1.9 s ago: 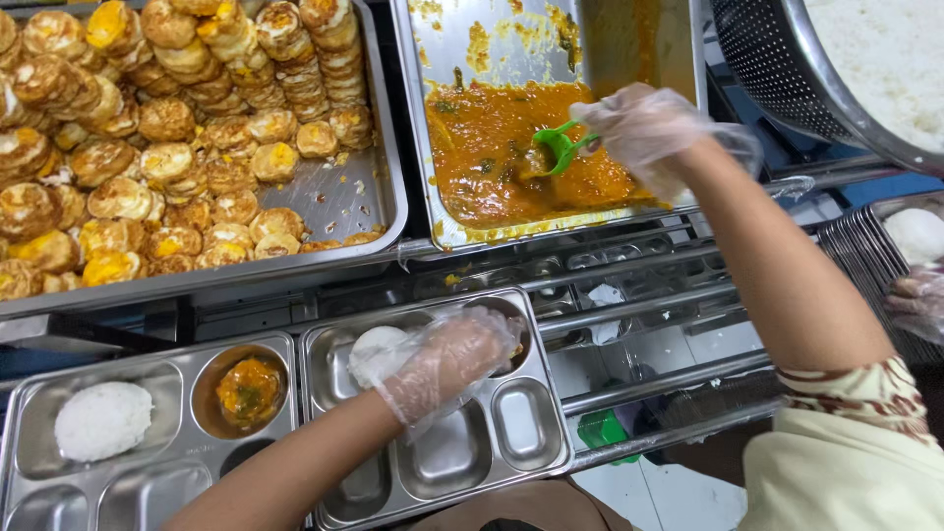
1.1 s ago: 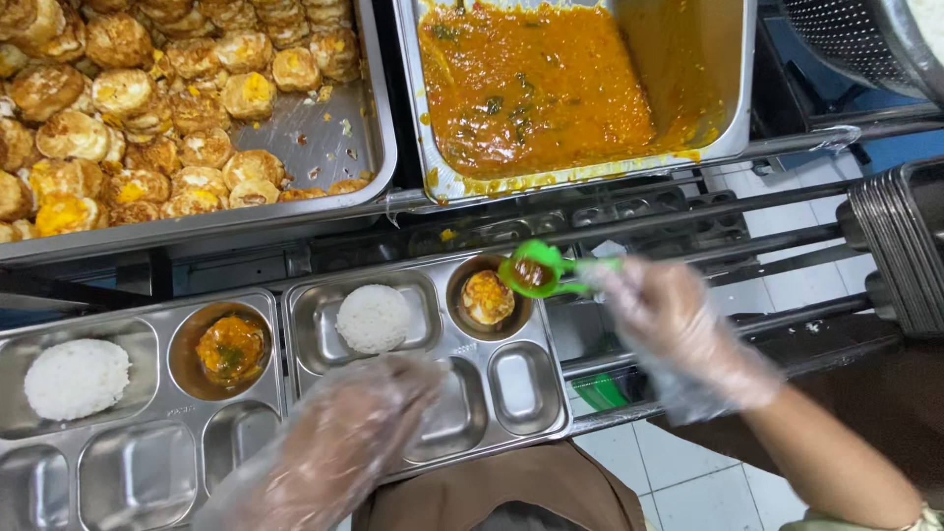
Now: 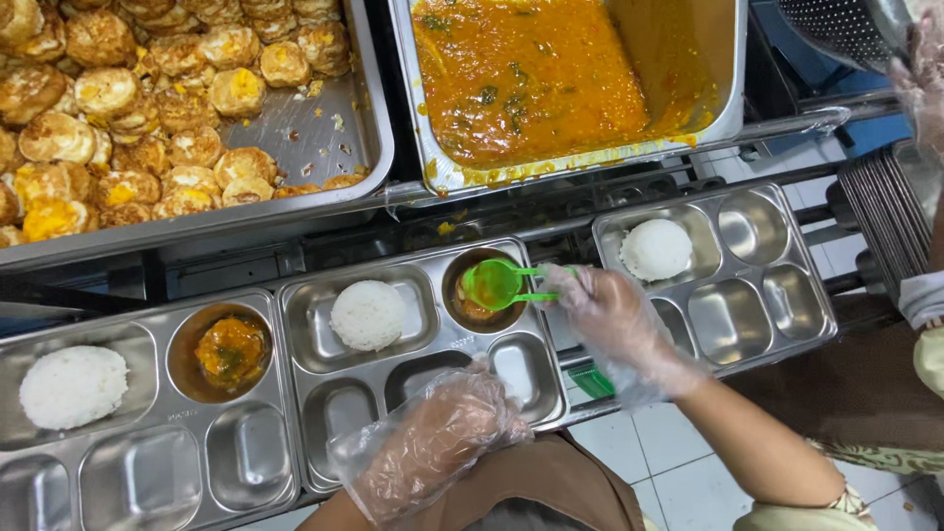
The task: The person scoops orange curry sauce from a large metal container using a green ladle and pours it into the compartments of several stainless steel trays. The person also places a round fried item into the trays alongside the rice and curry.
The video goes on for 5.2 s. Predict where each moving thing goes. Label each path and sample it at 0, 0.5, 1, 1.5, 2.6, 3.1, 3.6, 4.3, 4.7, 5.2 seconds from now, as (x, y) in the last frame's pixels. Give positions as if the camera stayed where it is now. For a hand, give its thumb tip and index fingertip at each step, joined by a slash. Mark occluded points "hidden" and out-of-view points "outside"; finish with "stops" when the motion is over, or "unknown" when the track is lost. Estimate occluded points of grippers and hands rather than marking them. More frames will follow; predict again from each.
green plastic ladle: (500, 283) (591, 61) (594, 22) (556, 63) (572, 67) (597, 79) (617, 209) (587, 260) (592, 250) (565, 171)
steel compartment tray with rice: (420, 361) (233, 396) (88, 398) stops
steel compartment tray with rice: (712, 280) (712, 280) (712, 280) (546, 330) (528, 334) (528, 334) (518, 305) (519, 294) (535, 303) (367, 355)
round fried egg: (478, 292) (320, 325) (158, 342) stops
round fried egg: hidden hidden hidden hidden (175, 126) (408, 203) (563, 254) (563, 254) (563, 254) (430, 286)
left hand: (520, 448)/(513, 416) (382, 431)/(331, 452) (566, 383)/(607, 363) (498, 414)/(441, 416) (184, 177)/(173, 148) (572, 271)/(589, 251) (510, 397)/(508, 344) (514, 406)/(521, 382) (529, 419)/(520, 379) (357, 410)/(345, 401)
right hand: (549, 275)/(544, 294) (696, 70)/(637, 147) outside/(645, 24) (642, 30)/(607, 51) (580, 53)/(598, 51) (649, 37)/(648, 84) (686, 209)/(670, 230) (617, 296)/(622, 291) (632, 272)/(626, 262) (636, 177)/(609, 224)

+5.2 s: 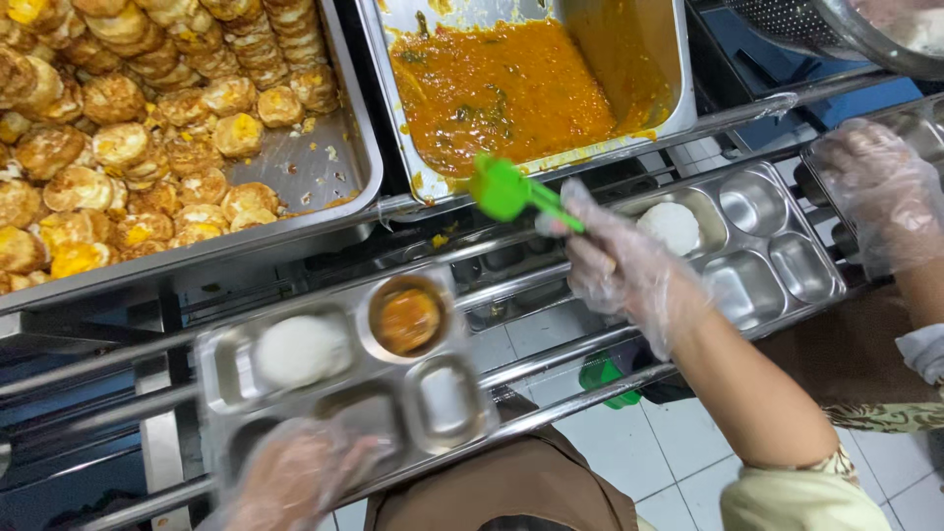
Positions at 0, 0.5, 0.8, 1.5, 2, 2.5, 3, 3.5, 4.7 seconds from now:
green plastic ladle: (507, 190) (509, 66) (512, 79) (501, 102) (528, 77) (517, 89) (550, 145) (492, 284) (492, 287)
steel compartment tray with rice: (347, 395) (124, 476) stops
steel compartment tray with rice: (723, 258) (723, 258) (583, 304) (431, 374) (431, 374) (431, 374) (431, 374) (419, 353) (423, 365)
round fried egg: (407, 317) (218, 389) stops
round fried egg: hidden hidden hidden hidden outside (371, 301) (475, 285) (471, 295) (471, 295)
left hand: (352, 452)/(340, 445) (579, 387)/(572, 354) (575, 419)/(520, 403) outside outside (388, 323)/(408, 281) (490, 346)/(490, 299) (424, 464)/(425, 401) (522, 427)/(526, 405)
right hand: (574, 187)/(557, 234) (549, 40)/(554, 61) (565, 57)/(566, 79) (542, 83)/(543, 97) (564, 56)/(573, 65) (548, 48)/(548, 70) (610, 113)/(615, 176) (532, 306)/(543, 305) (553, 268)/(543, 299)

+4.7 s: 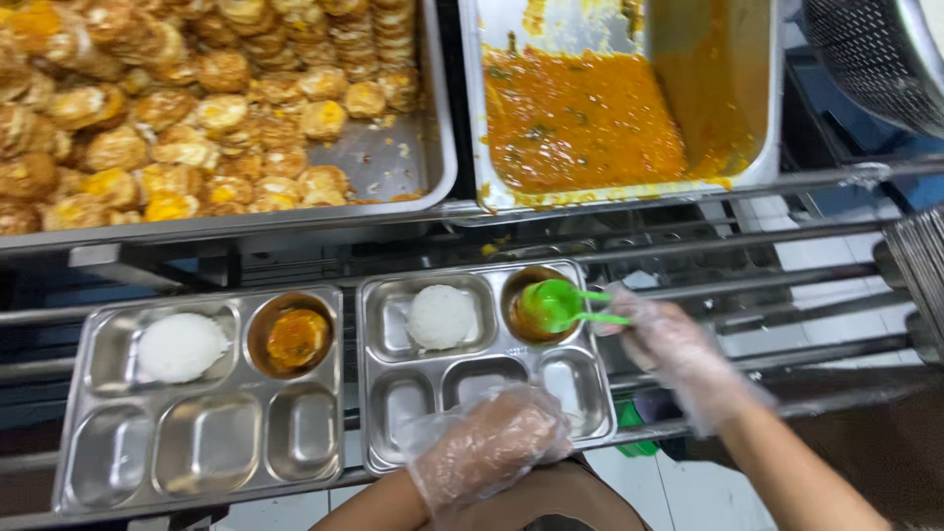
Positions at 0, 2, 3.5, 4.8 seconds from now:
green plastic ladle: (558, 305) (721, 70) (639, 122) (557, 300)
steel compartment tray with rice: (484, 363) (159, 384) stops
steel compartment tray with rice: hidden (743, 314) (537, 348) (459, 359)
right hand: (624, 300)/(606, 328) (792, 62)/(745, 114) (651, 91)/(675, 110) (602, 322)/(601, 331)

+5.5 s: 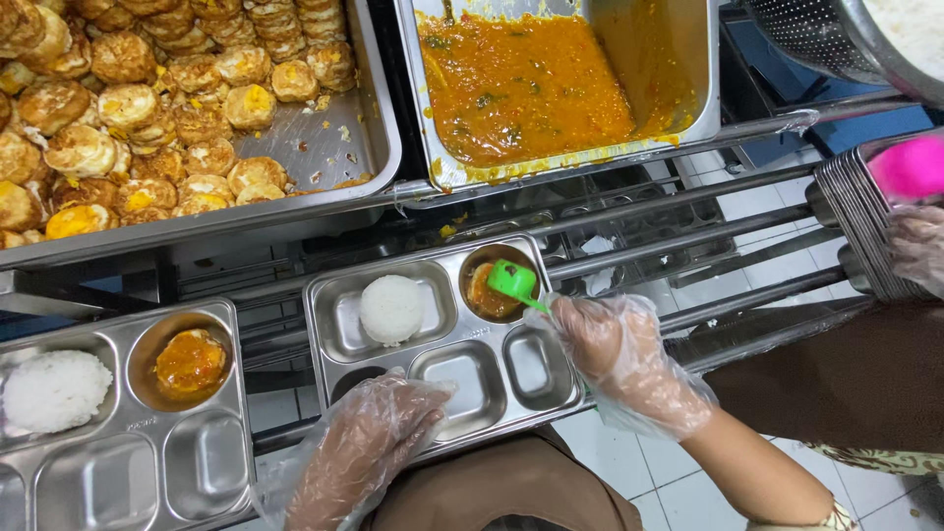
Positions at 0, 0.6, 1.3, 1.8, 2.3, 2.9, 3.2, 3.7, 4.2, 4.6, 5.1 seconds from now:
green plastic ladle: (515, 283) (518, 271) (612, 41) (611, 67) (597, 96) (628, 118) (640, 111) (628, 108) (620, 63) (566, 85) (561, 113)
steel compartment tray with rice: (441, 350) (445, 349) (318, 395) (140, 417) stops
steel compartment tray with rice: hidden (665, 304) (665, 304) (665, 304) (487, 350) (459, 352) stops
round fried egg: (494, 289) (494, 289) (389, 316) (262, 348) stops
round fried egg: hidden hidden hidden hidden hidden hidden hidden (57, 103) (415, 218) (517, 286) (501, 283)
left hand: (434, 419)/(441, 391) (456, 435)/(473, 402) (328, 430)/(326, 415) (605, 450)/(615, 382) (480, 427)/(410, 437) (134, 154)/(53, 117) (121, 154)/(61, 111) (49, 101)/(45, 60) (411, 231)/(408, 201) (524, 286)/(525, 259) (377, 396)/(384, 361)
right hand: (548, 320)/(552, 305) (571, 263)/(562, 303) (688, 57)/(678, 92) (684, 87)/(671, 113) (676, 113)/(654, 140) (694, 149)/(654, 176) (702, 147)/(662, 173) (692, 144)/(667, 159) (679, 93)/(647, 115) (575, 67)/(588, 72) (625, 67)/(623, 117)

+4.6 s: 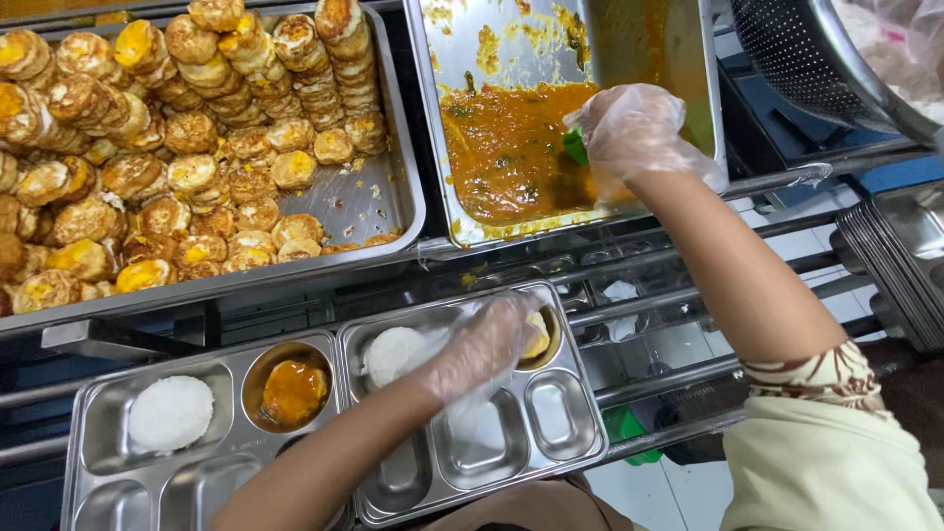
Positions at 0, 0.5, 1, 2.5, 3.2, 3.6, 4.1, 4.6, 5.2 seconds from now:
green plastic ladle: (577, 143) (570, 172) (559, 307) (539, 311) (662, 126) (604, 109) (595, 148) (610, 182) (628, 146)
steel compartment tray with rice: (470, 401) (470, 401) (468, 397) (465, 403) (234, 441) (226, 442) stops
steel compartment tray with rice: hidden hidden (714, 333) (714, 333) (714, 333) (702, 336) (481, 385) stops
round fried egg: (531, 333) (515, 330) (515, 330) (515, 330) (312, 377) (297, 374) stops
left hand: (537, 334)/(538, 306) (394, 442)/(402, 406) (392, 477)/(381, 452) (549, 452)/(559, 438) (399, 416)/(399, 414) (674, 473)/(659, 405) (355, 395)/(358, 377) (231, 195)/(192, 176) (204, 165)/(202, 159)
right hand: (584, 127)/(597, 131) (628, 132)/(629, 175) (609, 292)/(604, 313) (585, 312)/(573, 315) (758, 150)/(704, 185) (708, 113)/(649, 155) (675, 150)/(628, 181) (679, 205)/(642, 220) (695, 190)/(656, 192)

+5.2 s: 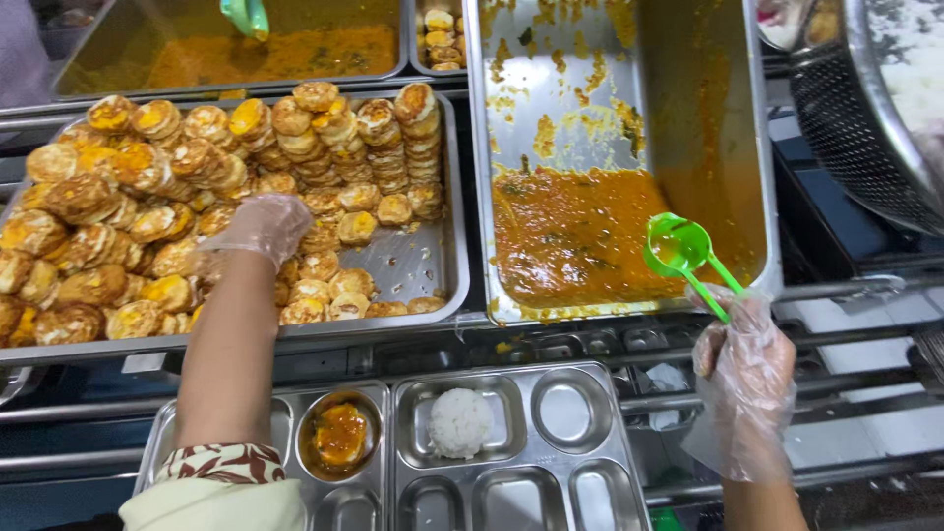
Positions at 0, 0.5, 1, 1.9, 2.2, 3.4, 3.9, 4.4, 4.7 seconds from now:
green plastic ladle: (681, 248) (678, 238) (638, 225) (634, 261) (623, 329) (590, 373) (606, 238) (617, 250) (608, 253)
steel compartment tray with rice: (516, 465) (516, 465) (516, 465) (526, 467) (514, 449) (471, 457) (245, 491) (253, 483) (253, 483)
round fried egg: hidden (284, 180) (584, 403) (573, 400) (573, 400) (534, 400) (322, 429) stops
left hand: (287, 221)/(286, 215) (295, 186)/(287, 177) (588, 410)/(606, 396) (455, 522)/(462, 495) (448, 525)/(460, 497) outside (345, 526)/(325, 521) (522, 512)/(514, 444) (576, 507)/(566, 446)
right hand: (750, 301)/(708, 295) (746, 291)/(702, 282) (660, 218)/(673, 234) (674, 216)/(677, 262) (682, 302)/(664, 334) (655, 359)/(630, 370) (707, 253)/(643, 246) (711, 277)/(651, 265) (703, 284)/(652, 275)

